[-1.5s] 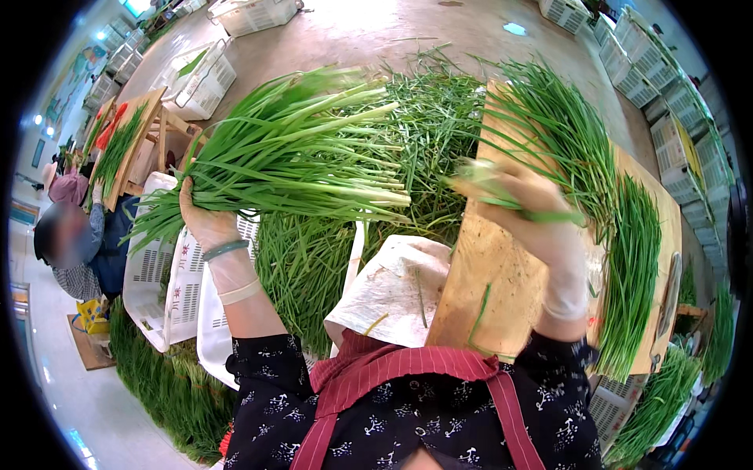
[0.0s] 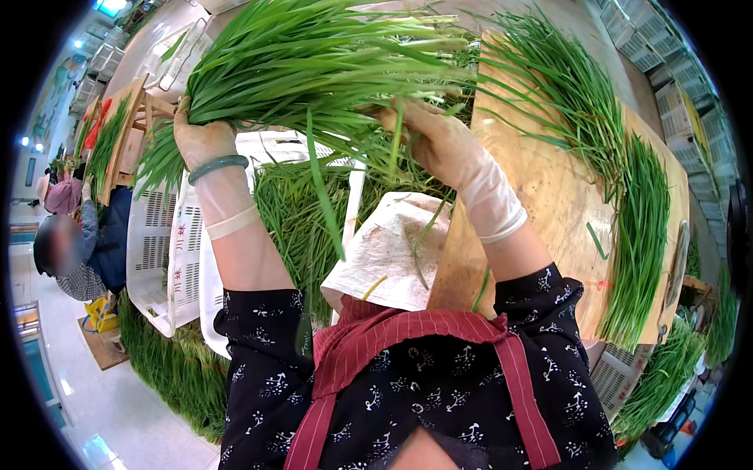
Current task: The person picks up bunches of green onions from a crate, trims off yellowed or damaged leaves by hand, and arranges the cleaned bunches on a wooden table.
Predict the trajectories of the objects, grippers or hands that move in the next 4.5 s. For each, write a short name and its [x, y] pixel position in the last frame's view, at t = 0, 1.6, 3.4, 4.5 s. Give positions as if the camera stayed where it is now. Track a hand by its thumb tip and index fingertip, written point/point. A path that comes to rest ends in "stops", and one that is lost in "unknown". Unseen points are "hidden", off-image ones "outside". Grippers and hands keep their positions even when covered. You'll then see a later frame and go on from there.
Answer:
bunch of green onions: [300, 70] [273, 62] [248, 78] [251, 111]
left hand: [187, 99]/[197, 86] [155, 106]/[165, 87] [157, 136]/[162, 117] [162, 157]/[171, 137]
right hand: [409, 134]/[383, 106] [415, 201]/[419, 207] [461, 173]/[454, 153] [370, 78]/[367, 67]

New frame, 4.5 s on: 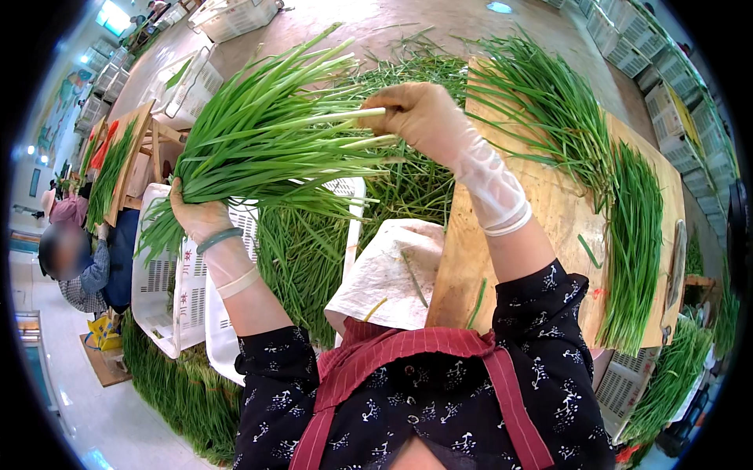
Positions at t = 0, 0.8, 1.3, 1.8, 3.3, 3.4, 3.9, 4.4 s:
bunch of green onions: [259, 141] [246, 149] [254, 152] [264, 155] [287, 149] [283, 152] stops
left hand: [175, 180]/[183, 162] [165, 199]/[174, 175] [169, 191]/[178, 170] [168, 181]/[179, 155] [195, 176]/[207, 159] [194, 177]/[208, 160] [195, 178]/[209, 162] [191, 184]/[203, 164]
right hand: [367, 114]/[365, 103] [366, 245]/[373, 238] [408, 172]/[401, 150] [332, 149]/[334, 138] [345, 179]/[330, 162] [339, 184]/[327, 169] [343, 208]/[325, 193] [388, 193]/[364, 170]

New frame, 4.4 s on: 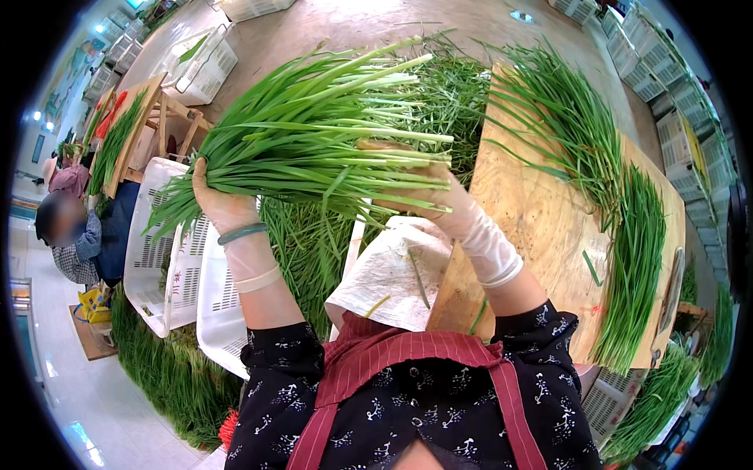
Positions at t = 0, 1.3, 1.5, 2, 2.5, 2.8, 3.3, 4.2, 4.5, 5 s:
bunch of green onions: [294, 139] [291, 150] [266, 149] [255, 175] [215, 138] [241, 89] [315, 15] outside [418, 9] [428, 16]
left hand: [198, 161]/[212, 142] [190, 174]/[205, 148] [172, 182]/[188, 154] [165, 196]/[176, 171] [136, 171]/[144, 153] [149, 110]/[158, 94] [231, 12]/[209, 17] outside unknown
right hand: [406, 189]/[381, 164] [346, 222]/[346, 205] [376, 285]/[370, 271] [367, 146]/[366, 128] [488, 350]/[482, 351] [470, 134]/[466, 124] [391, 181]/[388, 156] [328, 125]/[371, 60] [304, 97]/[303, 96] [355, 100]/[364, 78]

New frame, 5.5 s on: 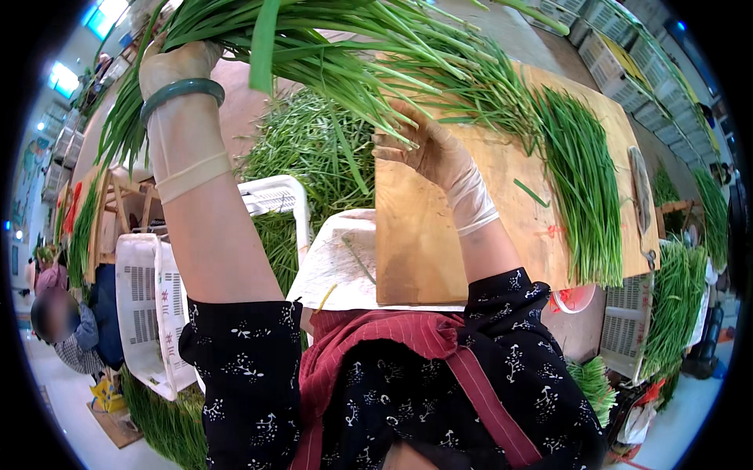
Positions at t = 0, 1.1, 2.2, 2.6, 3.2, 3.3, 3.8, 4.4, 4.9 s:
bunch of green onions: [300, 41] [221, 87] [178, 178] [189, 207] [176, 261] [175, 266] [165, 297] [169, 278] [206, 113]
left hand: [158, 23]/[181, 10] [129, 134]/[120, 123] [111, 227]/[120, 203] [124, 245]/[121, 231] [102, 279]/[104, 274] [99, 288]/[101, 283] [92, 318]/[94, 313] [94, 301]/[96, 293] [79, 134]/[95, 109]
right hand: [435, 114]/[386, 102] [323, 58]/[315, 39] [357, 103]/[370, 87] [238, 141]/[226, 135] [338, 159]/[335, 158] [302, 169]/[289, 155] [290, 124]/[284, 147] [260, 207]/[257, 202] [533, 181]/[528, 178]

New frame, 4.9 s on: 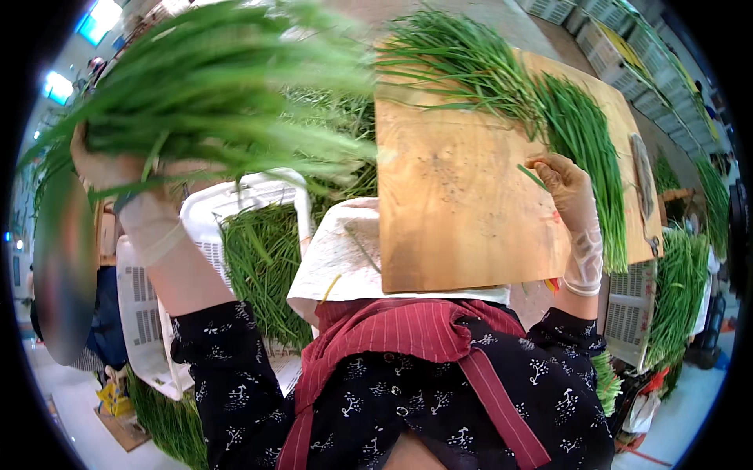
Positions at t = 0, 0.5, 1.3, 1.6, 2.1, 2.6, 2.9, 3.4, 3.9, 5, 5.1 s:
bunch of green onions: [212, 100] [382, 179] [414, 163] [413, 166] [439, 145] [445, 171] [430, 166] [421, 172] [409, 168] [418, 177] [416, 178]
left hand: [83, 123]/[99, 98] [324, 148]/[336, 143] [370, 116]/[382, 110] [361, 116]/[376, 113] [414, 81]/[417, 87] [403, 258]/[402, 247] [447, 212]/[455, 206] [456, 238]/[458, 227] [460, 260]/[450, 237] [440, 261]/[447, 246] [440, 263]/[447, 249]
right hand: [539, 166]/[534, 163] [582, 186]/[576, 181] [481, 183]/[486, 150] [502, 192]/[509, 171] [471, 214]/[491, 164] [499, 184]/[531, 161] [439, 206]/[460, 180] [444, 208]/[447, 198] [413, 175]/[440, 117] [457, 215]/[451, 205] [456, 216]/[450, 206]

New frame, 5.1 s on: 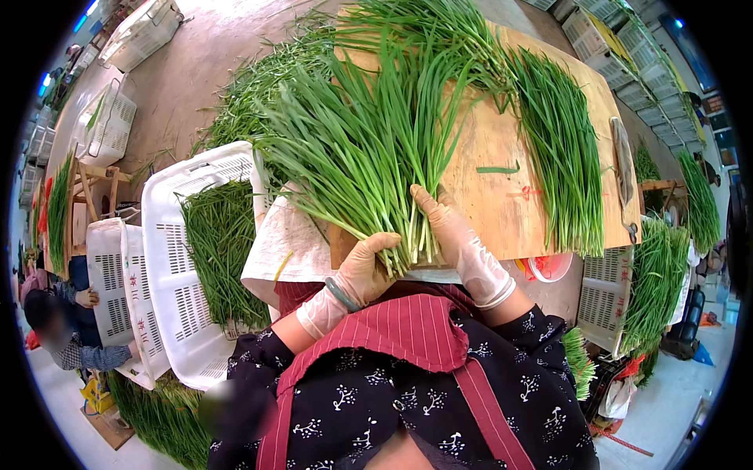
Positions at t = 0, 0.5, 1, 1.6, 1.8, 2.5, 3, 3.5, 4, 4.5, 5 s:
bunch of green onions: [371, 147] [368, 147] [369, 149] [372, 153] [373, 147] [379, 150] [371, 155] [375, 150] [358, 153] [345, 39] [392, 34]
left hand: [396, 239]/[404, 224] [396, 239]/[409, 222] [392, 238]/[408, 216] [389, 232]/[404, 216] [395, 233]/[408, 220] [410, 225]/[418, 230] [406, 225]/[419, 220] [411, 230]/[421, 225] [403, 210]/[436, 217] [384, 101]/[367, 64] [406, 127]/[391, 95]
right hand: [414, 188]/[410, 178] [410, 180]/[426, 164] [403, 214]/[412, 201] [397, 213]/[399, 205] [405, 206]/[408, 200] [404, 289]/[403, 284] [417, 108]/[445, 88] [407, 216]/[406, 210] [420, 231]/[431, 173] [376, 168]/[411, 97] [372, 147]/[397, 90]

